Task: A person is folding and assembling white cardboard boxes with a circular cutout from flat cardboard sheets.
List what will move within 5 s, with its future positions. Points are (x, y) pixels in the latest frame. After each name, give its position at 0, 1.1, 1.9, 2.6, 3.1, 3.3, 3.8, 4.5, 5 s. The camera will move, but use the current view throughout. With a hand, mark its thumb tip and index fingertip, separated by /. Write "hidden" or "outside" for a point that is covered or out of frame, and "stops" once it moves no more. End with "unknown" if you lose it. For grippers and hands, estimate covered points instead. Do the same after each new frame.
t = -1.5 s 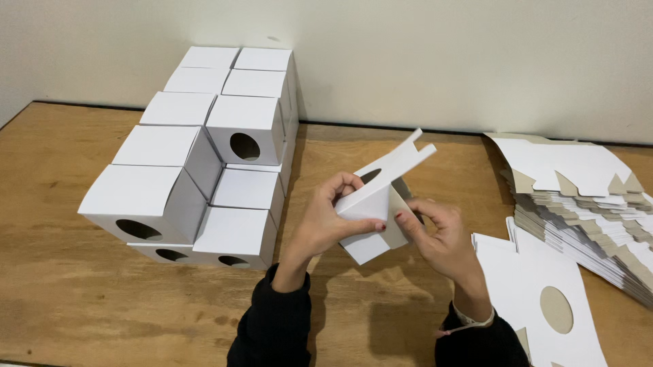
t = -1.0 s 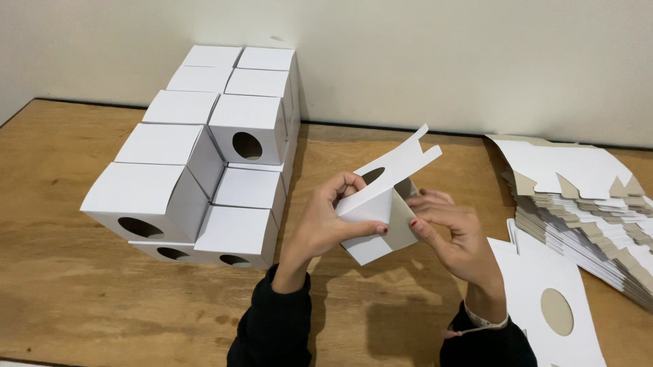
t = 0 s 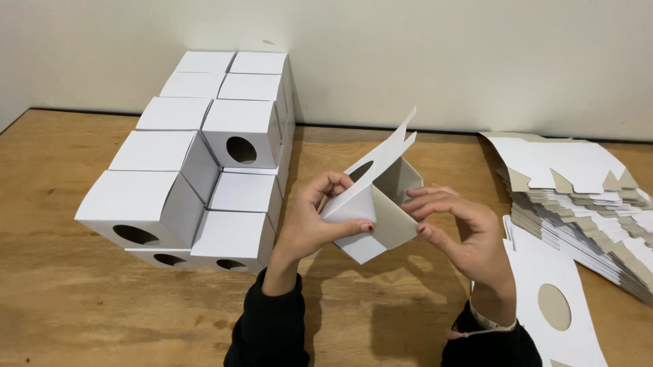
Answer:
white cardboard box with round cutout: (374, 207) (387, 197) (401, 203) (395, 213) (392, 221) (392, 227) (386, 242) (383, 246) (380, 246)
left hand: (373, 235)/(356, 198) (395, 235)/(404, 202) (377, 229)/(375, 220) (381, 254)/(372, 249) (388, 243)/(380, 245) (388, 233)/(383, 236) (390, 243)/(378, 245) (382, 245)/(377, 250) (373, 239)/(377, 238)
right hand: (416, 233)/(414, 224) (436, 204)/(415, 195) (390, 251)/(384, 227) (397, 249)/(394, 247) (392, 244)/(393, 245) (389, 238)/(392, 239) (398, 247)/(401, 249) (404, 252)/(409, 254) (412, 249)/(414, 254)

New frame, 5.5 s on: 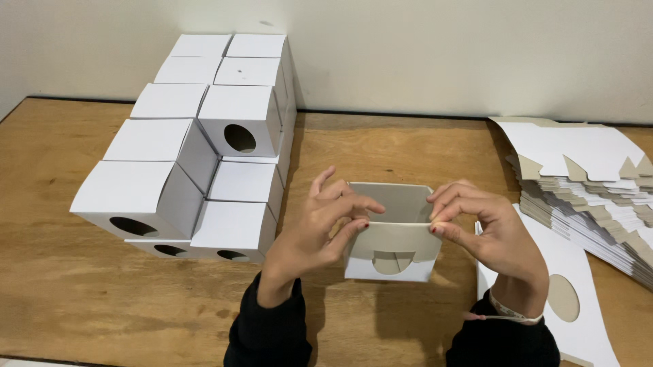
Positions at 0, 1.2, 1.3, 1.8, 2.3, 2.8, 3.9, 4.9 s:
white cardboard box with round cutout: (392, 231) (405, 242) (404, 240) (403, 253) (400, 253) (399, 233) (398, 212) (398, 232)
left hand: (368, 228)/(381, 217) (375, 251)/(381, 233) (376, 250)/(381, 235) (367, 249)/(376, 221) (367, 219)/(361, 220) (356, 188)/(360, 180) (385, 216)/(387, 175) (402, 241)/(388, 222)
right hand: (432, 234)/(437, 239) (455, 264)/(464, 265) (455, 264)/(461, 263) (455, 251)/(455, 252) (503, 240)/(440, 221) (432, 238)/(454, 201) (409, 225)/(432, 167) (409, 245)/(407, 231)

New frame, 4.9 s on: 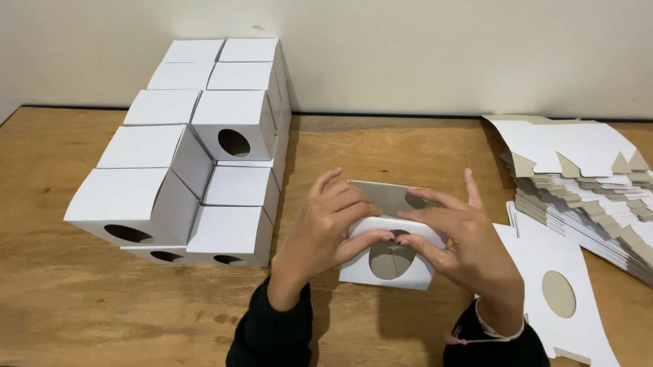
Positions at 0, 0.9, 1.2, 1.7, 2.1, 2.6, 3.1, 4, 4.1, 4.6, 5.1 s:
white cardboard box with round cutout: (390, 234) (384, 225) (381, 247) (387, 252) (392, 178) (362, 174) (380, 167) (380, 166) (376, 164) (369, 164) (361, 174)
left hand: (393, 243)/(379, 224) (382, 238)/(356, 240) (369, 267)/(343, 263) (356, 223)/(365, 220) (374, 197)/(376, 210) (334, 185)/(337, 178) (376, 220)/(363, 217) (387, 247)/(360, 213) (386, 244)/(358, 211) (368, 243)/(342, 199) (339, 216)/(330, 202)
right hand: (401, 246)/(400, 233) (392, 242)/(422, 246) (428, 257)/(426, 267) (432, 251)/(436, 259) (360, 238)/(373, 223) (385, 252)/(371, 229) (417, 213)/(436, 224) (409, 199)/(393, 177) (405, 206)/(389, 181) (393, 239)/(394, 203) (393, 240)/(397, 179)

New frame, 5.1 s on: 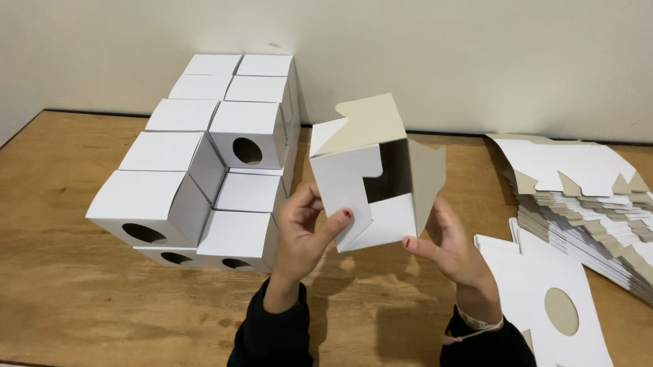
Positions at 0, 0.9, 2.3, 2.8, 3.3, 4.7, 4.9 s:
white cardboard box with round cutout: (372, 181) (396, 222) (379, 201) (382, 201) (382, 200) (381, 216) (387, 219)
left hand: (352, 219)/(343, 206) (387, 212)/(357, 234) (389, 225)/(374, 232) (390, 218)/(378, 225) (378, 212)/(365, 220) (385, 233)/(371, 231) (388, 235)/(376, 233)
right hand: (401, 246)/(405, 188) (433, 214)/(449, 197) (398, 226)/(408, 176) (400, 219)/(410, 178) (429, 203)/(415, 177) (415, 203)/(416, 203) (419, 206)/(419, 207)

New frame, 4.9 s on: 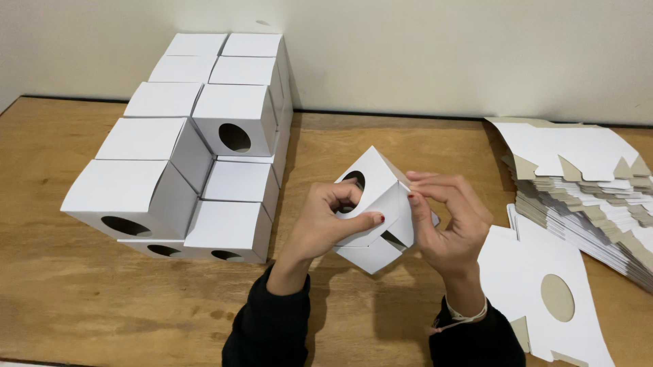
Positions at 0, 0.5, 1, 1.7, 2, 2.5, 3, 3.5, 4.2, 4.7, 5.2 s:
white cardboard box with round cutout: (377, 209) (373, 205) (361, 195) (354, 179) (355, 178) (356, 173) (363, 173) (387, 195) (387, 188) (380, 186) (347, 187)
left hand: (379, 226)/(367, 224) (371, 220)/(356, 218) (357, 213)/(339, 214) (342, 196)/(327, 202) (338, 188)/(326, 196) (362, 199)/(341, 205) (365, 204)/(339, 212) (373, 225)/(349, 228) (381, 214)/(363, 198) (371, 208)/(356, 193) (326, 183)/(334, 201)
right hand: (411, 195)/(411, 197) (410, 197)/(411, 196) (412, 196)/(414, 196) (410, 197)/(415, 179) (444, 252)/(424, 202) (397, 215)/(410, 190) (387, 212)/(435, 165) (411, 241)/(428, 147) (407, 217)/(430, 147) (376, 251)/(420, 148) (365, 261)/(375, 165)

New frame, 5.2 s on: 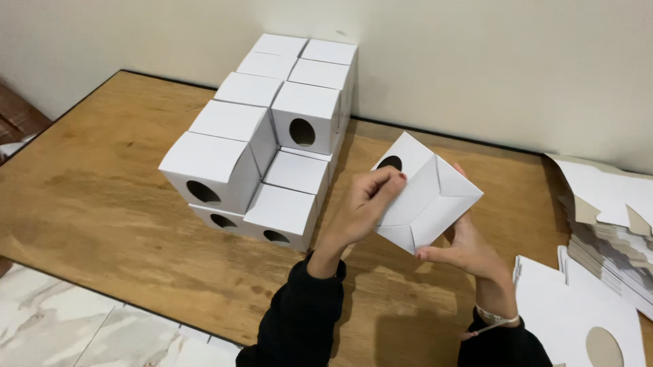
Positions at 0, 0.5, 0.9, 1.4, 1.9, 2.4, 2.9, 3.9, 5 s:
white cardboard box with round cutout: (421, 192) (337, 174) (298, 152) stops
flat white box blank with round cutout: (576, 328) (576, 328) (576, 328) (576, 328) (576, 328) (576, 328) (414, 218) (539, 220) (493, 232)
left hand: (405, 183)/(408, 202) (340, 217)/(336, 222) (300, 194)/(301, 194) (299, 191)/(301, 182) (303, 201)/(297, 187) (396, 230)/(387, 218) (388, 232)/(373, 215) (457, 228)/(455, 208) (468, 276)/(472, 184)
right hand: (418, 266)/(444, 178) (351, 221)/(387, 157) (309, 196)/(338, 151) (304, 194)/(334, 151) (310, 202)/(343, 161) (378, 194)/(393, 162) (439, 212)/(451, 208) (569, 238)/(596, 216) (479, 268)/(487, 187)

